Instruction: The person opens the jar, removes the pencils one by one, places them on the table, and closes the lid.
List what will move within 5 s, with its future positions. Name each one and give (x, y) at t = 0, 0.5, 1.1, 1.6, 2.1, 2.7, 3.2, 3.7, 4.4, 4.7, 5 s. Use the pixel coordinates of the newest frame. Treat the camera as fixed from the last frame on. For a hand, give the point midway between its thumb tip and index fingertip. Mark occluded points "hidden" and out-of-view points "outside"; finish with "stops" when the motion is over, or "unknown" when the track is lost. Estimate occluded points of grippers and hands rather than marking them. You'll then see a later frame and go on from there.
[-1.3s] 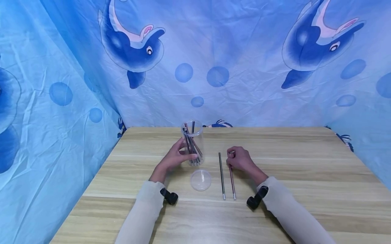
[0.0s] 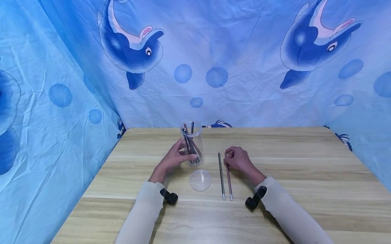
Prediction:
red striped pencil: (229, 177) (225, 162) stops
blue striped pencil: hidden hidden hidden hidden hidden hidden hidden (191, 144) (192, 138) (192, 132) (194, 127)
right hand: (223, 157) (224, 155) (208, 135) (193, 130) (183, 133) (182, 133) (182, 133) (182, 133) (190, 121) (193, 116) (198, 112)

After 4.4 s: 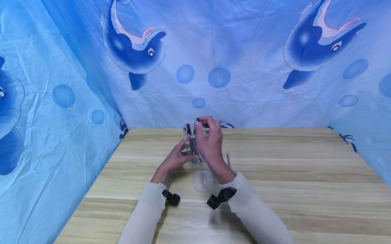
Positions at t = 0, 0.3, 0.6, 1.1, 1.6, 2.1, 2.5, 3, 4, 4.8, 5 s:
blue striped pencil: (195, 138) (194, 132) (196, 127) (199, 124) (205, 119) (216, 112) (223, 110) (236, 116) (239, 168) (238, 176) (238, 175)
right hand: (193, 122) (195, 117) (201, 113) (205, 110) (214, 103) (227, 100) (236, 99) (253, 102) (235, 144) (233, 156) (233, 157)

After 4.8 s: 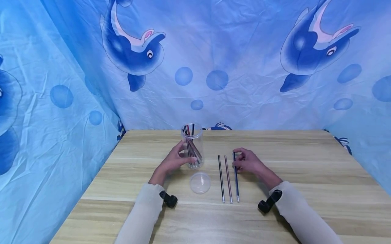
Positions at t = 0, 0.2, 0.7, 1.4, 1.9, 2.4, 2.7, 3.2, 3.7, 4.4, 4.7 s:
blue striped pencil: (236, 177) (236, 176) (236, 177) (235, 179) (235, 179) (235, 179) (231, 159) stops
right hand: (231, 158) (230, 158) (230, 160) (229, 161) (229, 161) (229, 158) (224, 150) (200, 135) (186, 134) (180, 137) (181, 138)

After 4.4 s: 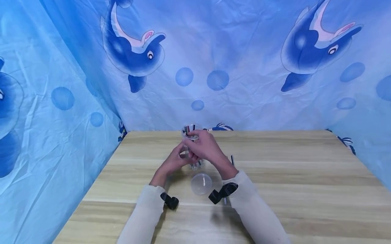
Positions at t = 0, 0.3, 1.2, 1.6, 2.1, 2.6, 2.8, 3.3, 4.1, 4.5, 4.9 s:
black pencil: hidden hidden hidden hidden (192, 142) (193, 138) (194, 135) (198, 126) (226, 112) (229, 119) (232, 125)
right hand: (180, 138) (181, 138) (183, 137) (183, 135) (184, 125) (188, 118) (192, 114) (203, 110) (239, 100) (244, 103) (242, 107)

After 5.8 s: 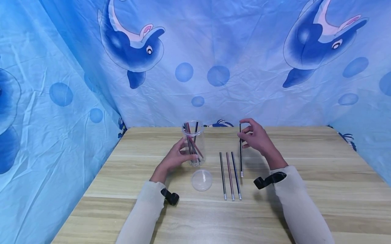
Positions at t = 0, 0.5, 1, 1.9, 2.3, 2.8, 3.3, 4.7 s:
black pencil: (241, 150) (243, 165) (242, 172) (241, 177) (242, 177) (242, 179) (233, 163) (233, 163)
right hand: (236, 128) (237, 144) (235, 153) (234, 157) (236, 156) (237, 156) (235, 148) (180, 134)

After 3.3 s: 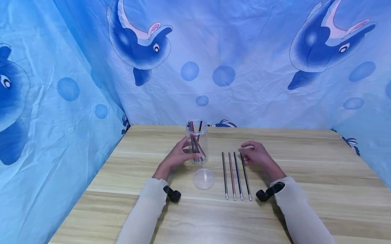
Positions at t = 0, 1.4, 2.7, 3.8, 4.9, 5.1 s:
red striped pencil: hidden hidden (196, 140) (198, 132) (201, 120) (206, 115)
right hand: (238, 148) (185, 132) (188, 126) (193, 114) (200, 102) (205, 98)

